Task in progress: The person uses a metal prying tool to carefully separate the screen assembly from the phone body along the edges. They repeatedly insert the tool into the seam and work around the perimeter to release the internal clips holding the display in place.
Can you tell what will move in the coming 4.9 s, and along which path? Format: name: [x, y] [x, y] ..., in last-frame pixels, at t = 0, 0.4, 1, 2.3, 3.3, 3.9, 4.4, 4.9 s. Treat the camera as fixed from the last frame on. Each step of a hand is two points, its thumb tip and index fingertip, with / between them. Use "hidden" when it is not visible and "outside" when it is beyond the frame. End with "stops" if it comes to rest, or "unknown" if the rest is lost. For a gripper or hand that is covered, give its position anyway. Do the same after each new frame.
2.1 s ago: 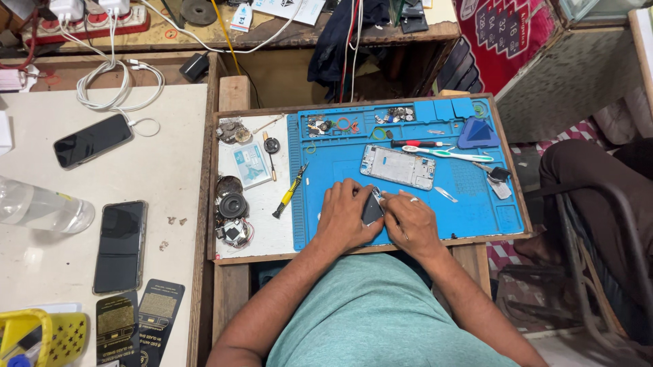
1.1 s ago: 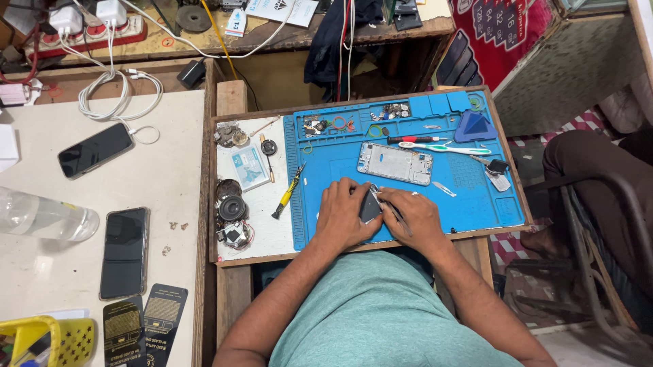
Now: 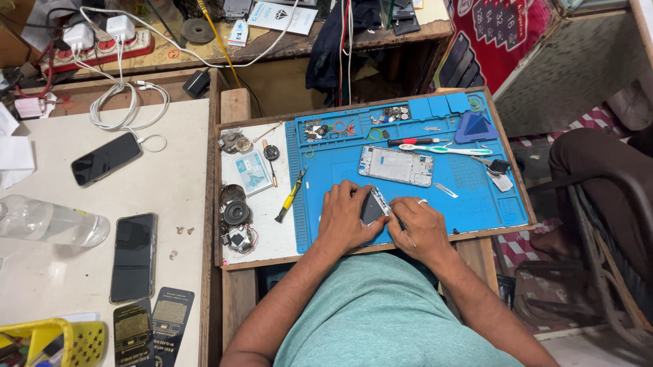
white-edged phone screen assembly with dark panel: [361, 212] [362, 212] [361, 212] [361, 214] [365, 209] [373, 209] [376, 202] [376, 202]
thin metal prying tool: [400, 224] [398, 224] [398, 227] [397, 225] [398, 226] [416, 224] [443, 213] [468, 203]
right hand: [392, 216]/[392, 210] [390, 214]/[391, 209] [390, 214]/[390, 208] [389, 214]/[389, 208] [389, 215]/[390, 208] [408, 214]/[409, 205] [435, 204]/[425, 205] [467, 194]/[450, 192]

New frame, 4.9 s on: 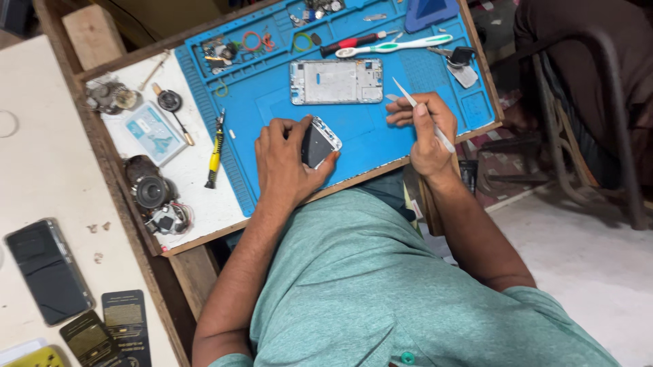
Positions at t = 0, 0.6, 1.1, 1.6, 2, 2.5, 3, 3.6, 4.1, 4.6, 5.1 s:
white-edged phone screen assembly with dark panel: [308, 152] [303, 179] stops
silver phone body frame: [337, 82] [337, 82] [337, 82] [337, 82] [346, 93] [347, 107] [345, 110] [342, 114] [339, 111] [342, 105] [342, 101]
thin metal prying tool: [423, 114] [396, 125] [393, 124] [416, 111] [414, 111] [406, 114] [374, 128] [356, 139] [376, 122] [370, 121] [370, 120]
left hand: [334, 156]/[308, 118] [283, 10]/outside [293, 43]/[242, 19] [297, 83]/[272, 32] [320, 122]/[314, 74] [339, 144]/[318, 93] [326, 153]/[313, 98] [321, 158]/[308, 110] [320, 150]/[305, 100] [327, 150]/[304, 97] [332, 148]/[304, 96]
right hand: [421, 104]/[402, 103] [379, 112]/[376, 112] [379, 115]/[375, 113] [396, 102]/[406, 101] [399, 105]/[402, 98] [391, 108]/[391, 98] [367, 124]/[365, 116] [349, 135]/[342, 125] [364, 115]/[361, 109] [362, 121]/[360, 111] [362, 122]/[361, 111]

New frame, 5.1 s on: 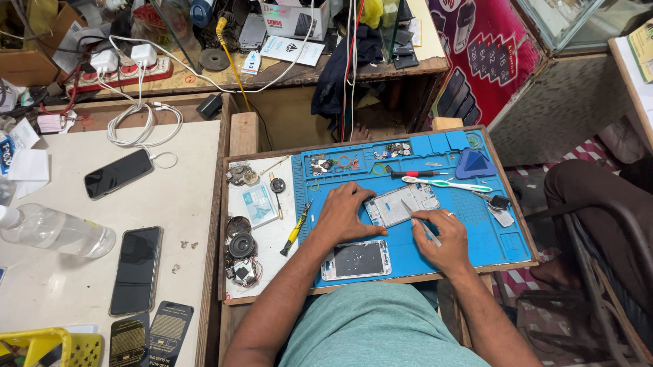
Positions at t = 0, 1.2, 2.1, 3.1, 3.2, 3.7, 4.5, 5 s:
thin metal prying tool: [421, 223] [424, 221] [425, 223] [426, 224] [427, 224] [427, 226] [425, 229] [418, 257]
left hand: [385, 238]/[371, 195] [387, 238]/[372, 196] [383, 274]/[377, 224] [392, 287]/[373, 237] [392, 286]/[374, 238] [381, 277]/[373, 236] [387, 267]/[381, 229] [381, 274]/[376, 230]
right hand: [415, 223]/[415, 214] [418, 223]/[417, 215] [417, 222]/[416, 212] [415, 222]/[412, 213] [416, 222]/[412, 213] [416, 224]/[412, 216] [418, 226]/[414, 220] [406, 251]/[408, 245]

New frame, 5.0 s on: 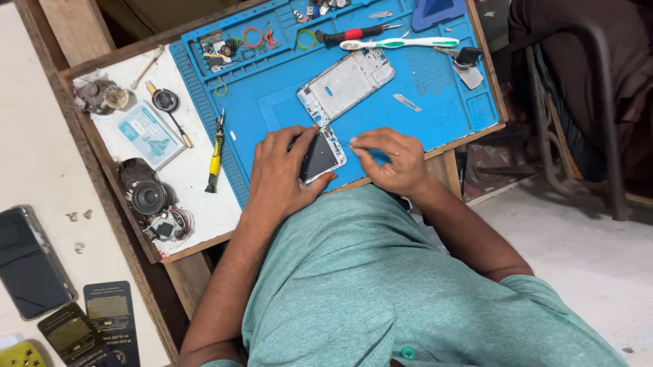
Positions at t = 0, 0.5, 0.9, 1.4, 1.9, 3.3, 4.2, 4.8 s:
thin metal prying tool: [370, 152] [369, 163] [360, 166] [363, 169] [355, 171] [349, 172] [340, 176] [350, 168]
right hand: [355, 147]/[356, 141] [352, 155]/[354, 153] [342, 150]/[350, 153] [345, 154]/[354, 157] [347, 157]/[347, 157] [335, 156]/[342, 154] [343, 167]/[334, 156] [345, 168]/[332, 152]

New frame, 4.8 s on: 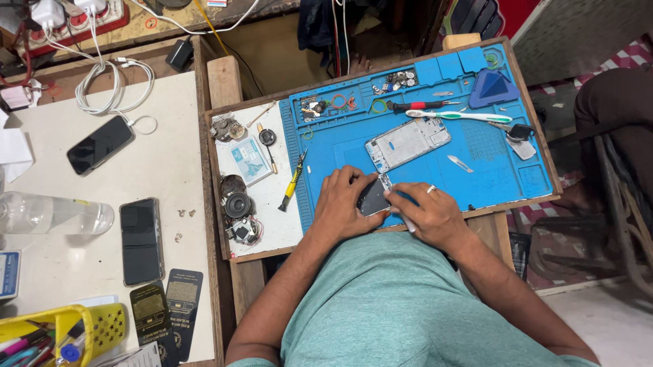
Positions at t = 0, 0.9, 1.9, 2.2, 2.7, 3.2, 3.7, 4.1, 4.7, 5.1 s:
thin metal prying tool: [401, 210] [395, 203] [397, 214] [409, 216] [407, 222] [405, 217] [418, 199] [418, 215] stops
right hand: [397, 210]/[387, 193] [399, 211]/[392, 198] [393, 205]/[385, 194] [397, 206]/[393, 196] [398, 210]/[402, 209] [395, 205]/[396, 203] [409, 197]/[410, 192] [405, 208]/[404, 202] [401, 214]/[403, 209] [406, 209]/[403, 203]

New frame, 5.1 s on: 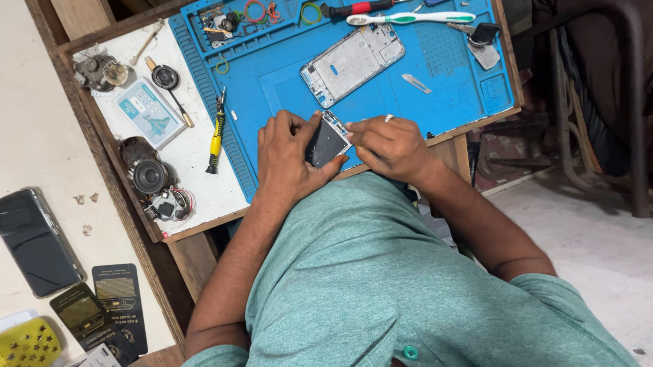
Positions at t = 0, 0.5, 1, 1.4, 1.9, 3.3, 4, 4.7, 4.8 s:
white-edged phone screen assembly with dark panel: [314, 148] [315, 146] [299, 143] [288, 137] [296, 140] [302, 136] stops
thin metal prying tool: [367, 151] [374, 151] [360, 132] [350, 117] [355, 106] [369, 117] [371, 95] [373, 114] [373, 118]
left hand: [344, 162]/[318, 116] [341, 160]/[317, 114] [317, 158]/[305, 108] [307, 154]/[299, 103] [318, 158]/[308, 110] [328, 157]/[316, 105] stops
right hand: [356, 144]/[353, 139] [358, 143]/[359, 139] [343, 140]/[338, 129] [341, 123]/[336, 117] [339, 110]/[337, 109] [353, 115]/[347, 110] [347, 97]/[346, 98] [351, 110]/[346, 104] [350, 115]/[346, 107]

